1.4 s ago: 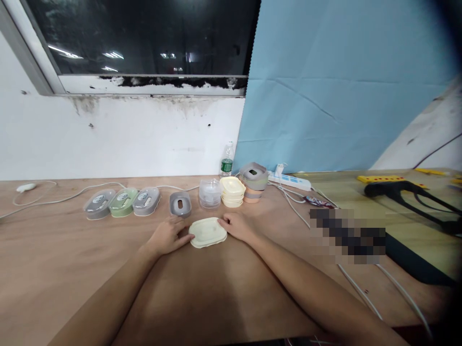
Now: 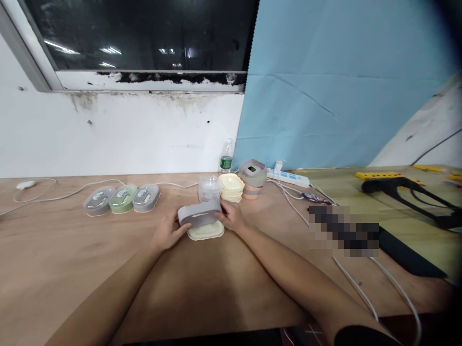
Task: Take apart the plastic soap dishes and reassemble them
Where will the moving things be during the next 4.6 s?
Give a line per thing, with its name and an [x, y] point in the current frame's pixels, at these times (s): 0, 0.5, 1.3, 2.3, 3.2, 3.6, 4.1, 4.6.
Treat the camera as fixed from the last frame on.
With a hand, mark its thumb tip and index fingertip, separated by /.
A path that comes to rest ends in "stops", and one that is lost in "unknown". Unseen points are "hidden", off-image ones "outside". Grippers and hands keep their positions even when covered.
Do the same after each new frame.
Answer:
grey slotted soap dish tray: [200, 213] [205, 219] [206, 223] [207, 221] stops
clear soap dish lid: [209, 185] [209, 185] [209, 185] [209, 185] [209, 185] [208, 187] [206, 187] [204, 212]
right hand: [214, 213]/[216, 212] [217, 210]/[228, 220] [215, 221]/[230, 224] [215, 210]/[226, 220] [218, 197]/[223, 201] [210, 193]/[212, 187] [216, 200]/[221, 195] [224, 203]/[221, 210]

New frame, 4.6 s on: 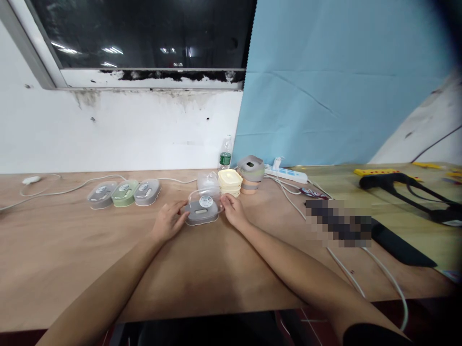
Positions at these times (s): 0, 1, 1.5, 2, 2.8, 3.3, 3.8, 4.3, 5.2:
grey slotted soap dish tray: [202, 212] [200, 211] [200, 211] [199, 212] [199, 211] [186, 206] [182, 203] [139, 180] hidden
clear soap dish lid: [203, 204] [200, 206] [200, 207] [199, 207] [199, 206] [186, 202] [182, 200] [139, 178] hidden
left hand: [187, 213]/[188, 202] [190, 217]/[188, 205] [189, 220]/[186, 204] [191, 222]/[189, 203] [190, 222]/[188, 202] [184, 213]/[181, 198] [181, 216]/[177, 195] [149, 192]/[130, 178] unknown
right hand: [222, 195]/[220, 203] [214, 199]/[220, 212] [212, 202]/[220, 214] [211, 202]/[219, 214] [210, 204]/[218, 214] [209, 209]/[211, 211] stops

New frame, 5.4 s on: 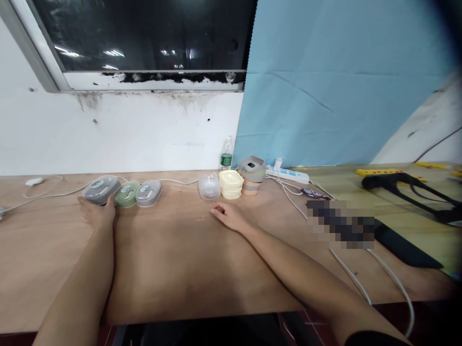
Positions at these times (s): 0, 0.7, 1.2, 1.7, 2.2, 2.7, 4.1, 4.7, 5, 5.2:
cream soap dish base: [231, 179] [231, 178] [231, 178] [235, 176] [205, 220] [207, 219] [208, 219] [208, 227] stops
grey slotted soap dish tray: [252, 166] [252, 166] [252, 166] [252, 166] [252, 166] [252, 166] [236, 167] [210, 208] stops
right hand: [213, 210]/[214, 212] [240, 189]/[241, 183] [236, 192]/[236, 183] [239, 190]/[243, 186] [217, 205]/[219, 208] [224, 195]/[230, 204] [250, 185]/[248, 182] [232, 196]/[230, 208] [226, 200]/[222, 200] [222, 202]/[219, 194]

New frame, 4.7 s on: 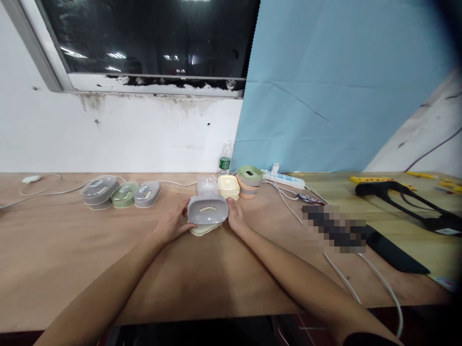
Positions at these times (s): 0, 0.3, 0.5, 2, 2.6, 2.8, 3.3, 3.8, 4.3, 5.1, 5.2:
grey slotted soap dish tray: [208, 210] [206, 210] [206, 212] [204, 219] [205, 218] [204, 217] [200, 217] [200, 217] [200, 217] [202, 221] [202, 222]
clear soap dish lid: [208, 185] [208, 185] [208, 185] [208, 185] [208, 187] [208, 185] [199, 204] [200, 209] [201, 211] [202, 215] [203, 215]
left hand: [194, 226]/[189, 198] [196, 227]/[190, 202] [196, 231]/[192, 206] [196, 237]/[194, 214] [195, 235]/[196, 213] [194, 234]/[195, 212] [185, 214]/[185, 203] [184, 212]/[181, 221] [185, 213]/[178, 223] [189, 219]/[181, 227] [190, 224]/[181, 227]
right hand: [230, 199]/[227, 211] [224, 202]/[220, 202] [220, 204]/[217, 197] [217, 199]/[219, 186] [215, 198]/[218, 192] [216, 199]/[222, 195] [217, 203]/[214, 197] [212, 205]/[220, 214] [212, 207]/[222, 215] stops

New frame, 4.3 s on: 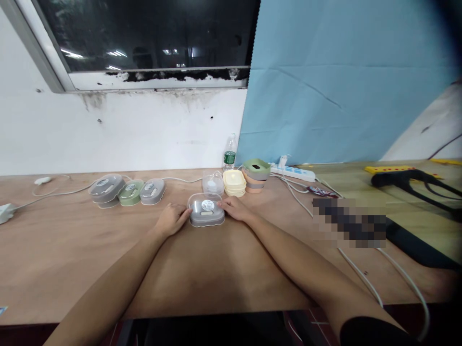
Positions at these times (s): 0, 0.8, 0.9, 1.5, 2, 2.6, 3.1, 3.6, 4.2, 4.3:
grey slotted soap dish tray: [207, 214] [209, 217] [208, 218] [208, 217] [208, 215] [205, 213] [203, 208] [173, 185] [132, 186] [132, 186]
clear soap dish lid: [206, 207] [208, 211] [209, 211] [208, 211] [208, 210] [205, 208] [204, 204] [173, 182] [132, 182] [132, 182]
left hand: [191, 209]/[184, 220] [195, 215]/[188, 223] [197, 220]/[188, 224] [199, 226]/[187, 224] [198, 225]/[187, 222] [196, 227]/[194, 199] [190, 219]/[195, 199] [167, 199]/[160, 182] [141, 194]/[118, 185] [142, 194]/[118, 185]

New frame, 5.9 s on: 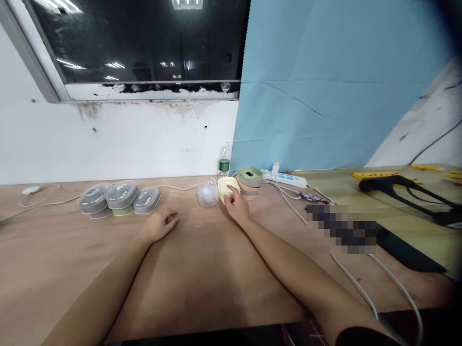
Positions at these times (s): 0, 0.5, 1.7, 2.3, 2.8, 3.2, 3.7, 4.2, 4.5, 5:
cream soap dish base: [228, 185] [228, 187] [198, 217] [194, 222] [195, 224] [197, 229] stops
green slotted soap dish tray: [250, 175] [250, 175] [250, 175] [249, 175] [250, 175] [251, 173] [214, 184] [196, 211] [196, 218] [196, 219]
left hand: [177, 219]/[178, 215] [176, 219]/[175, 214] [182, 218]/[183, 209] [181, 217]/[185, 211] [181, 218]/[184, 213] [182, 219]/[183, 212] [181, 218]/[176, 199] [177, 217]/[177, 212] [182, 219]/[174, 229] [182, 216]/[175, 231]
right hand: [225, 196]/[227, 186] [227, 196]/[229, 192] [215, 207]/[216, 210] [254, 184]/[260, 174] [251, 185]/[254, 179] [253, 184]/[255, 182] [224, 202]/[225, 197] [217, 210]/[212, 210] [215, 204]/[213, 212] [211, 205]/[212, 214]

